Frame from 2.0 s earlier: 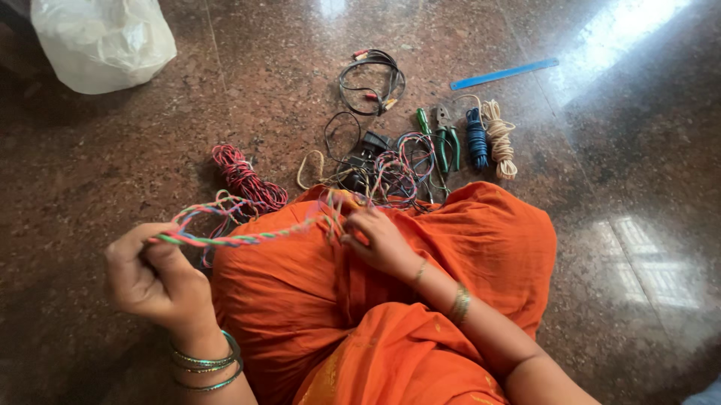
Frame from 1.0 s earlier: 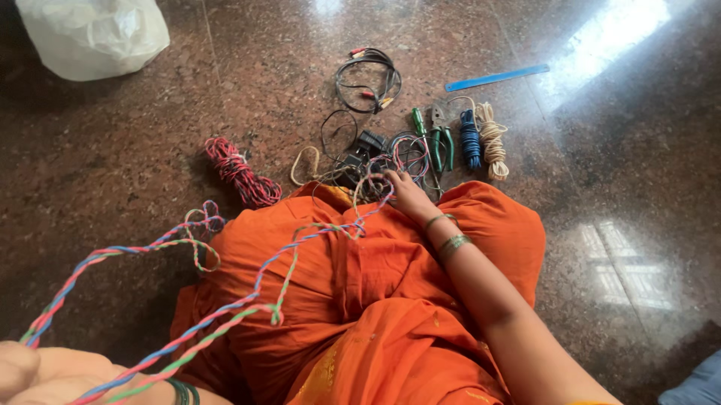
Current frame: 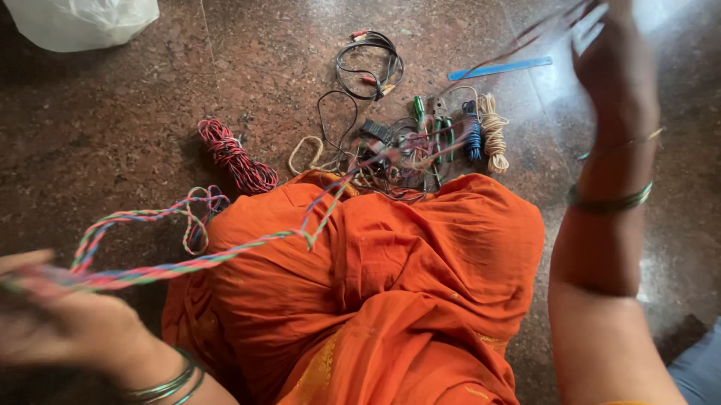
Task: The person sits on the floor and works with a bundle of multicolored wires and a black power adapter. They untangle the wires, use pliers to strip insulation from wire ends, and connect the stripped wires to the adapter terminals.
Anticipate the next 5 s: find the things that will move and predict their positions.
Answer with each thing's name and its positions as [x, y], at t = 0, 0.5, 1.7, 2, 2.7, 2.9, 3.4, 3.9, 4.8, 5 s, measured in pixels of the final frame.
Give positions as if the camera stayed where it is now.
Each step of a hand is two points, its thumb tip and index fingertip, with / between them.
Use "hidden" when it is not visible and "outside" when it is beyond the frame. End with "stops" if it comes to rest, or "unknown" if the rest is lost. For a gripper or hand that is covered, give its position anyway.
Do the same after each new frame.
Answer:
multicolored twisted wires: [220, 259] [304, 237] [310, 197] [299, 219] [317, 201] [333, 191] [296, 183] [279, 236] [271, 205] [186, 201]
left hand: [29, 286]/[62, 282] [297, 233]/[287, 223] [226, 180]/[221, 175] [396, 236]/[380, 212] [290, 207]/[248, 209] [286, 219]/[246, 211] [225, 179]/[209, 187] [389, 228]/[369, 198] [129, 252]/[158, 258] outside/[25, 292]
right hand: [572, 16]/outside [336, 238]/[302, 224] [381, 209]/[387, 225] [381, 226]/[384, 222] [377, 205]/[373, 198] [441, 146]/[438, 145] [391, 181]/[387, 191] [366, 223]/[369, 206] [386, 185]/[386, 176] [463, 141]/[458, 139]

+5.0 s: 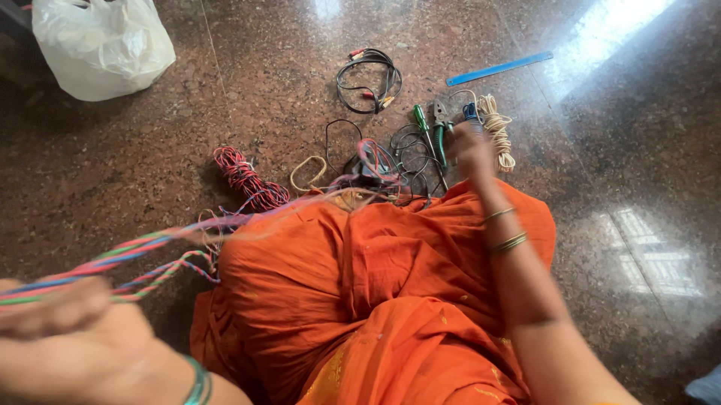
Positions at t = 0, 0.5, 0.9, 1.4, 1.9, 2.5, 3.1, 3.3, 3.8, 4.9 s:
multicolored twisted wires: [191, 231] [215, 256] [223, 219] [209, 211] [321, 236] [241, 205] [294, 95] [255, 167] [343, 203] [280, 230]
left hand: outside/[58, 325] [13, 335]/[67, 344] unknown
right hand: [453, 139]/[448, 138] [349, 204]/[336, 183] [468, 121]/[463, 117] [451, 145]/[450, 125] [330, 235]/[306, 233] [389, 197]/[392, 196] [498, 18]/[482, 34] [388, 168]/[388, 172] [349, 212]/[357, 199] [383, 213]/[377, 206]

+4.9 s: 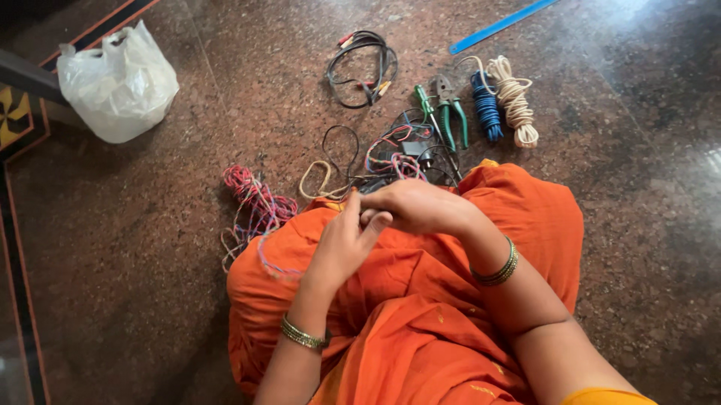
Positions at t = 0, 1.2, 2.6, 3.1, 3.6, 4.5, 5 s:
multicolored twisted wires: [270, 253] [254, 178] [270, 261] [281, 287] [288, 302] [344, 276] [334, 267]
black power adapter: [389, 177] [389, 177] [389, 177] [355, 204] [367, 148] [341, 174] [351, 165]
left hand: [383, 212]/[370, 204] outside/[43, 281] [110, 324]/[153, 309] [131, 359]/[173, 347] [83, 363]/[132, 358] [373, 237]/[366, 227] [335, 237]/[337, 236]
right hand: [374, 221]/[370, 213] [455, 102]/[445, 107] [362, 207]/[357, 198] [356, 223]/[349, 210] [360, 172]/[366, 137] [345, 196]/[341, 160] [360, 180]/[350, 150]

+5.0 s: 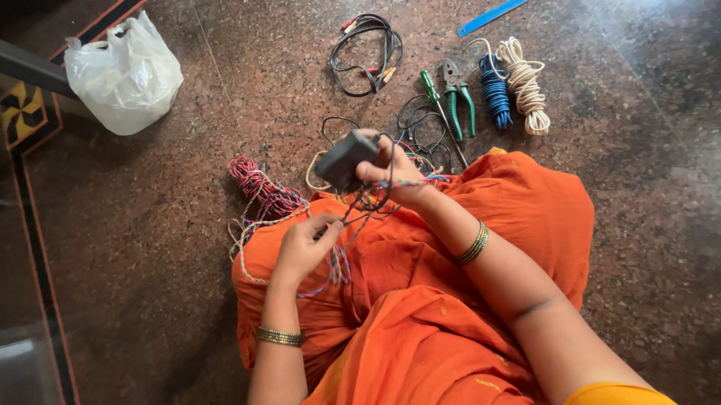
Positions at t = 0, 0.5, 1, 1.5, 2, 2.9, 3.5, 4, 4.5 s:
multicolored twisted wires: [338, 256] [333, 252] [338, 254] [332, 263] [328, 254] [330, 245] [303, 199] [302, 212] [313, 217]
black power adapter: [345, 159] [356, 144] [365, 138] [343, 225] [352, 232] [347, 212] [382, 202] stops
left hand: [339, 226]/[342, 225] [329, 226]/[330, 225] [333, 225]/[336, 230] [321, 218]/[324, 225] [327, 214]/[320, 222] [321, 211]/[325, 217] [211, 202]/[210, 199] [279, 191]/[265, 195] [283, 198]/[261, 199]
right hand: [362, 168]/[353, 136] [370, 148]/[369, 123] [375, 145]/[371, 125] [362, 237]/[335, 212] [365, 241]/[337, 223] [355, 232]/[337, 196] [409, 198]/[410, 184] [361, 165]/[362, 159] [339, 226]/[342, 230]

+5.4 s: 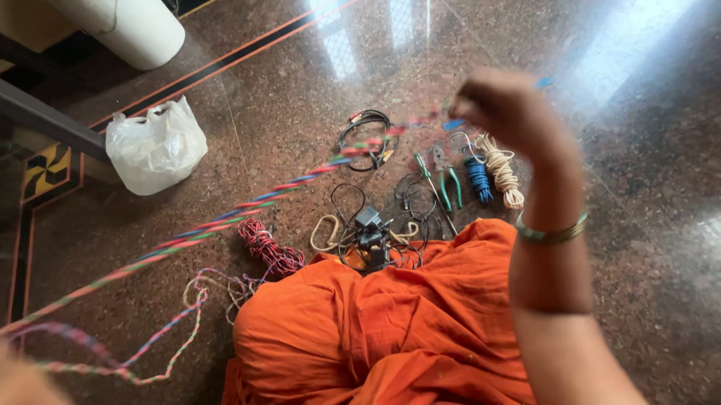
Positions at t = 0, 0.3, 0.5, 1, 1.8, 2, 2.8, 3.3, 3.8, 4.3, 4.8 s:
multicolored twisted wires: [259, 202] [298, 216] [319, 218] [350, 237] [288, 203] [302, 238] [358, 205] [343, 197] [351, 195] [350, 198] [304, 215]
left hand: [38, 318]/[35, 325] [180, 258]/[170, 264] [296, 233]/[277, 214] [349, 244]/[331, 249] [150, 253]/[140, 258] [248, 233]/[228, 217] [340, 212]/[345, 221] [327, 207]/[332, 221] [330, 206]/[335, 222] [331, 209]/[337, 224] [351, 200]/[351, 188]
right hand: [445, 104]/[457, 108] [406, 169]/[418, 167] [383, 203]/[383, 199] [362, 245]/[373, 232] [415, 166]/[431, 163] [383, 201]/[395, 196] [392, 198]/[394, 193] [429, 156]/[425, 153] [386, 181]/[378, 178] [373, 199]/[371, 184] [369, 211]/[366, 208]

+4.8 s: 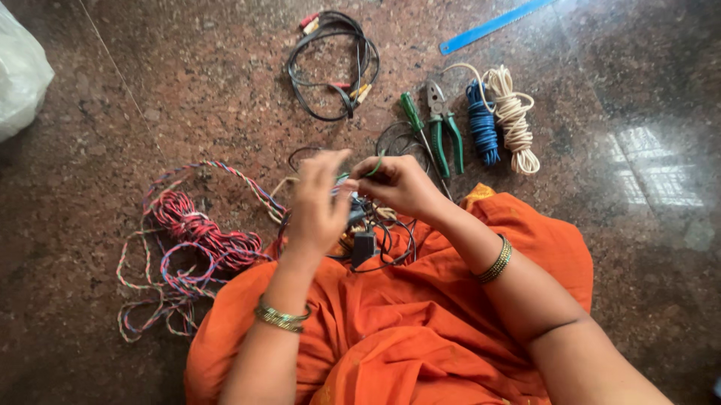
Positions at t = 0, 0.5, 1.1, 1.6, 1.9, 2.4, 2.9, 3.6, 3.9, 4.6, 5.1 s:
left hand: [346, 185]/[340, 158] [339, 180]/[348, 200] [332, 180]/[340, 199] [320, 178]/[329, 196] [320, 179]/[329, 196] [327, 180]/[335, 191] [333, 181]/[339, 192] [338, 178]/[337, 169] [342, 179]/[342, 175] [345, 181]/[342, 177] [351, 184]/[346, 182]
right hand: [359, 185]/[354, 178] [392, 141]/[384, 137] [372, 186]/[371, 177] [388, 161]/[384, 175] [391, 159]/[387, 177] [384, 163]/[379, 166] [380, 167]/[378, 163] [365, 177]/[365, 166] [365, 181]/[365, 175] stops

